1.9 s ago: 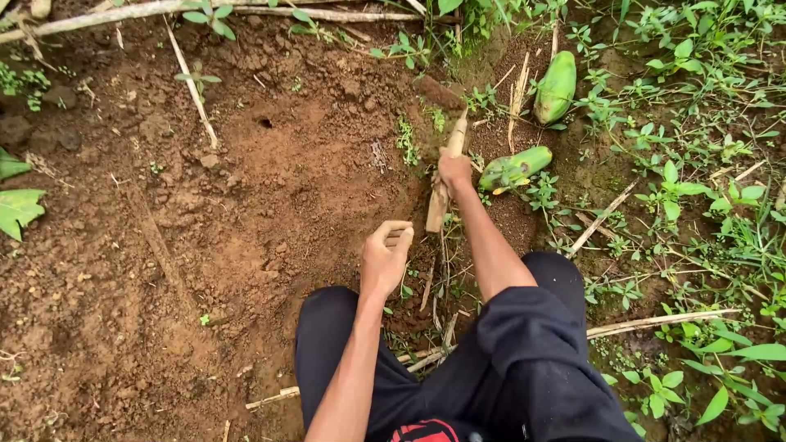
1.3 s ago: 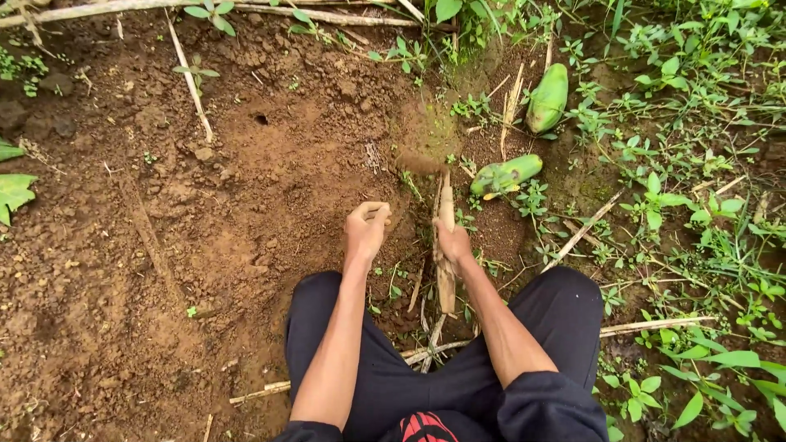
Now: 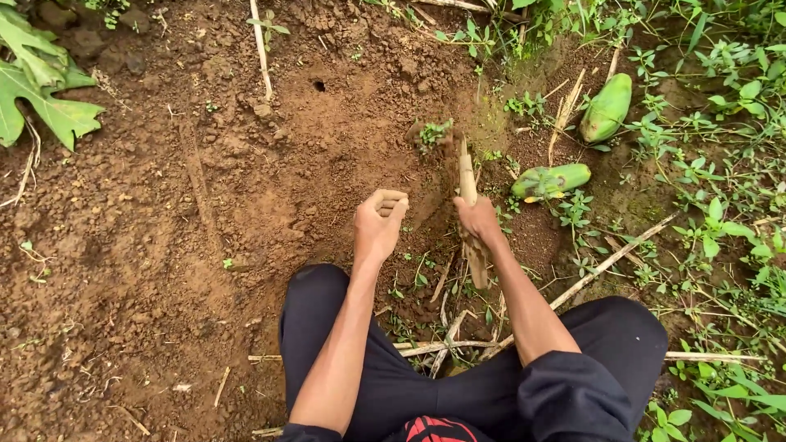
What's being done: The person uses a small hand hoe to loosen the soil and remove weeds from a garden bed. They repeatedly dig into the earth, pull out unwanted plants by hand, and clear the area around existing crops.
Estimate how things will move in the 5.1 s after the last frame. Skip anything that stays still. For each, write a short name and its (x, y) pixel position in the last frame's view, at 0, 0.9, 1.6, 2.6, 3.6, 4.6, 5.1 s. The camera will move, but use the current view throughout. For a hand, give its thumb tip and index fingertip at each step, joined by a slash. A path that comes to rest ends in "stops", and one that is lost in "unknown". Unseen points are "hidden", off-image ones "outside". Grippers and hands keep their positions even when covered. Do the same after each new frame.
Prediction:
small hand hoe with wooden handle: (468, 190) (415, 156) (457, 220) outside (436, 72) (420, 59) (432, 74)
long dry stalk: (448, 4) (448, 4) (448, 4) (448, 4) (265, 27) (335, 79) (416, 205)
small grey-green weed: (268, 28) (268, 28) (268, 28) (276, 79) (254, 11) hidden hidden
thin pale dry stalk: hidden hidden outside outside (400, 67) (398, 57) (398, 57)
left hand: (401, 201)/(403, 195) (373, 185)/(374, 184) (319, 127)/(323, 131) (278, 88)/(290, 79) (281, 21)/(265, 15) (353, 104)/(353, 115) (419, 245)/(427, 252)
right hand: (450, 205)/(456, 215) (401, 170)/(405, 182) (430, 239)/(446, 246) outside/(361, 10) (430, 87)/(435, 94) (411, 72)/(413, 84) (423, 89)/(423, 96)

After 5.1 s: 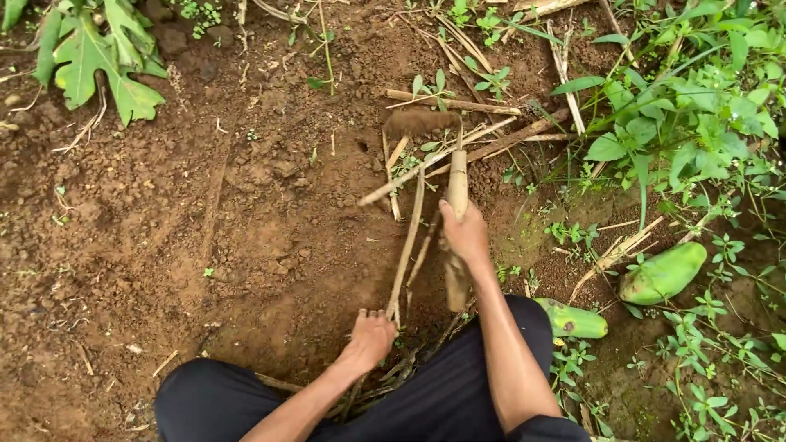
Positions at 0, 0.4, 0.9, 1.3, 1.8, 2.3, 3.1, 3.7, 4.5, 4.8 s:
small hand hoe with wooden handle: (458, 194) (512, 253) (504, 142) (490, 207) (502, 256) (363, 213) (284, 162) (351, 310) (148, 316) (161, 393)
long dry stalk: (395, 295) (397, 335) (418, 345) (440, 336) stops
short pale dry stick: (391, 176) (388, 198) hidden hidden hidden hidden hidden hidden hidden hidden
thin pale dry stalk: (436, 160) (489, 209) hidden hidden hidden (522, 230) stops
short brown dry stick: (452, 103) (452, 103) (452, 103) (476, 153) hidden hidden hidden hidden hidden hidden
thick brown dry stalk: (513, 138) (531, 169) (551, 170) stops
left hand: (382, 332)/(387, 340) (403, 231)/(403, 215) (449, 327)/(454, 325) (392, 311)/(407, 302) (372, 303)/(373, 305) (310, 297)/(313, 300) (231, 283)/(244, 281) (207, 284)/(223, 283) (9, 385)/(38, 371) (31, 383)/(56, 370)
right hand: (441, 205)/(441, 208) (498, 279)/(515, 281) (468, 162)/(492, 157) (472, 224)/(487, 224) (475, 271)/(495, 274) (341, 232)/(359, 232) (268, 180)/(284, 184) (337, 317)/(345, 324) (99, 313)/(122, 300) (84, 309)/(106, 300)

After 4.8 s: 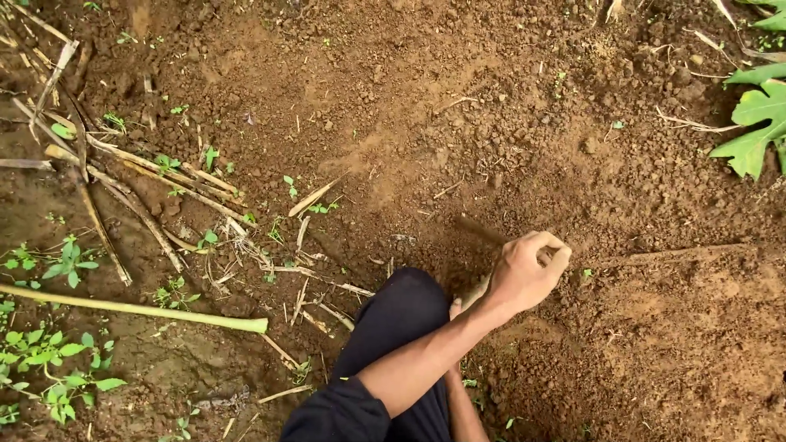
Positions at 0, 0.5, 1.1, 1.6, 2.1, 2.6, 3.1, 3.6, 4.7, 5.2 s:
small hand hoe with wooden handle: (476, 291) (596, 208) (540, 310) (641, 331) (654, 428) outside outside outside outside outside
left hand: (564, 253)/(563, 257) (545, 250)/(545, 252) (570, 264)/(569, 265) (605, 298)/(604, 291) (632, 334)/(634, 296) (659, 380)/(644, 321) outside/(717, 402) outside outside outside
right hand: (545, 209)/(553, 219) (568, 203)/(567, 221) (518, 310)/(530, 313) (613, 318)/(612, 330) (640, 410)/(625, 414) outside outside outside outside outside

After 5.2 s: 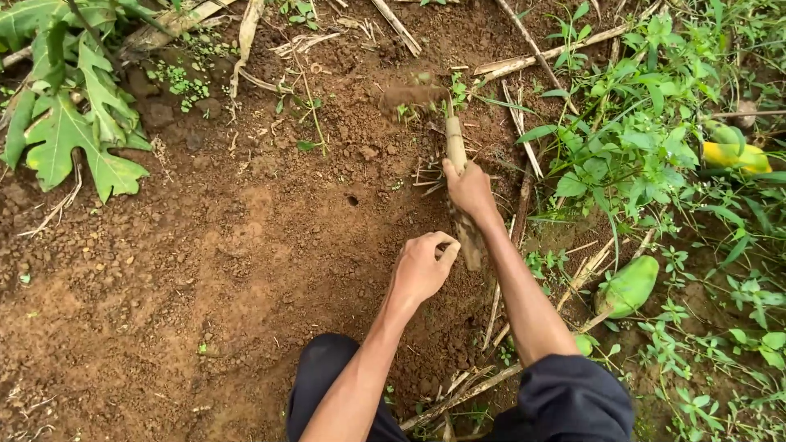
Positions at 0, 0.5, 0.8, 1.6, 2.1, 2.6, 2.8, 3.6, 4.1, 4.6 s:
small hand hoe with wooden handle: (456, 153) (476, 146) (476, 213) (474, 270) (467, 279) (370, 136) (363, 155) (521, 259) (559, 259) (554, 242)
thin pale dry stalk: (494, 313) (494, 313) (494, 313) (494, 313) (494, 313) (494, 313) (494, 313) (494, 313) (494, 313) (538, 268)
thick brown dry stalk: (522, 211) (522, 211) (522, 211) (522, 211) (522, 211) (522, 211) (522, 211) (522, 211) (522, 211) (519, 232)
tall leafy weed clump: (626, 153) (626, 153) (626, 153) (626, 153) (626, 153) (626, 153) (626, 153) (626, 153) (626, 153) (606, 157)
left hand: (455, 250)/(457, 246) (455, 231)/(455, 226) (439, 208)/(431, 197) (430, 217)/(427, 206) (433, 222)/(435, 214) (342, 199)/(342, 192) (318, 194)/(319, 190) (434, 259)/(415, 230) (470, 290)/(467, 255) (508, 287)/(500, 259)
right hand: (441, 164)/(448, 179) (454, 153)/(461, 168) (463, 219)/(460, 233) (461, 281)/(468, 276) (444, 293)/(463, 288) (358, 159)/(374, 144) (355, 183)/(369, 176) (505, 272)/(509, 278) (535, 269)/(540, 279) (528, 252)/(536, 256)

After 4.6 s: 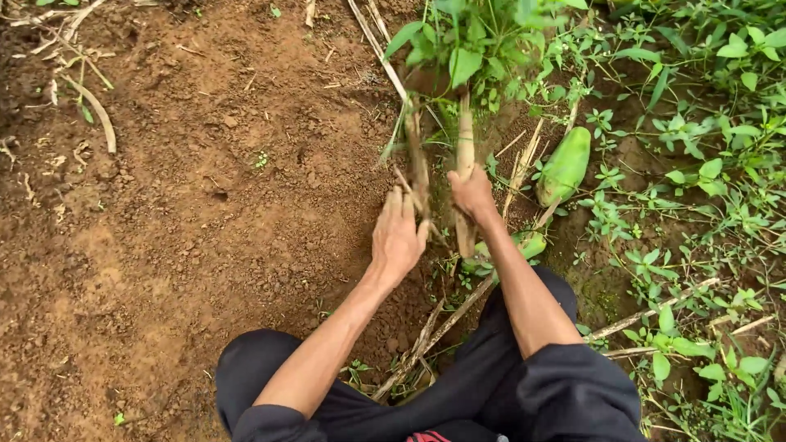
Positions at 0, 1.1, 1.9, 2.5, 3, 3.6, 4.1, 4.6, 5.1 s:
small hand hoe with wooden handle: (465, 153) (519, 109) (472, 115) (548, 156) (500, 163) (463, 158) (480, 179) (462, 183) (461, 183)
thick brown dry stalk: (418, 160) hidden (402, 278) stops
tall leafy weed clump: (479, 37) (511, 33) (490, 37) (517, 45) (508, 63) (495, 65) (504, 69) (504, 49) (505, 55)
left hand: (423, 223)/(407, 196) (456, 109)/(428, 96) (440, 219)/(435, 224) (446, 188)/(450, 160) (405, 165)/(409, 138) (408, 156)/(403, 166) (405, 154)/(413, 132) (428, 146)/(413, 111) (424, 154)/(401, 143)
right hand: (441, 175)/(454, 175) (494, 123)/(509, 129) (455, 151)/(470, 145) (526, 185)/(540, 178) (482, 191)/(500, 188) (438, 168)/(446, 181) (458, 186)/(463, 197) (442, 203)/(461, 208) (448, 191)/(452, 205)

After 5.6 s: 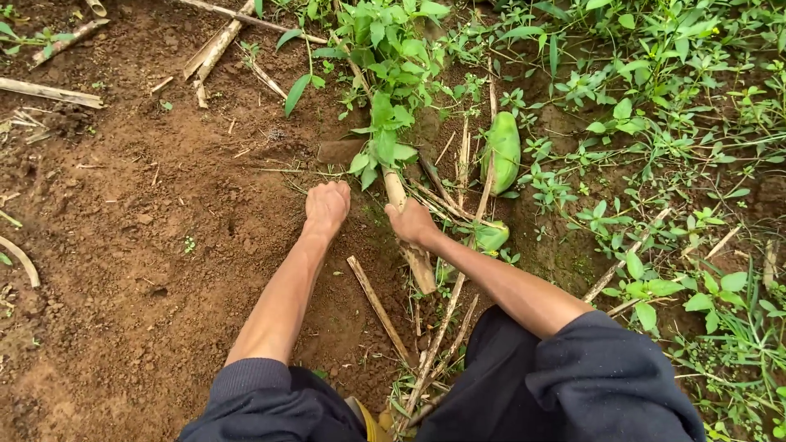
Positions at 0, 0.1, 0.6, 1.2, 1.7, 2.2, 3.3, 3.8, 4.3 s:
small hand hoe with wooden handle: (397, 196) (398, 203) (419, 225) (469, 194) (413, 139) (397, 219) (410, 187) (423, 153) (343, 115)
tall leafy weed clump: (387, 76) (390, 79) (383, 78) (383, 78) (371, 56) (370, 52) (378, 20) outside (362, 22)
thin grass tuft: (317, 177) (319, 184) (344, 215) (402, 261) hidden hidden hidden hidden hidden
left hand: (339, 197)/(344, 212) (343, 201)/(347, 217) (368, 238)/(358, 235) (421, 282)/(401, 269) (379, 203)/(381, 197) (373, 132)/(359, 101) (347, 124)/(347, 138) (359, 76)/(353, 65) (354, 109)/(350, 122)
right hand: (384, 211)/(400, 219) (388, 225)/(404, 231) (413, 244)/(435, 251) (449, 209)/(462, 224) (396, 151)/(408, 163) (372, 225)/(388, 238) (389, 187)/(402, 216) (394, 144)/(409, 180) (326, 98)/(334, 129)

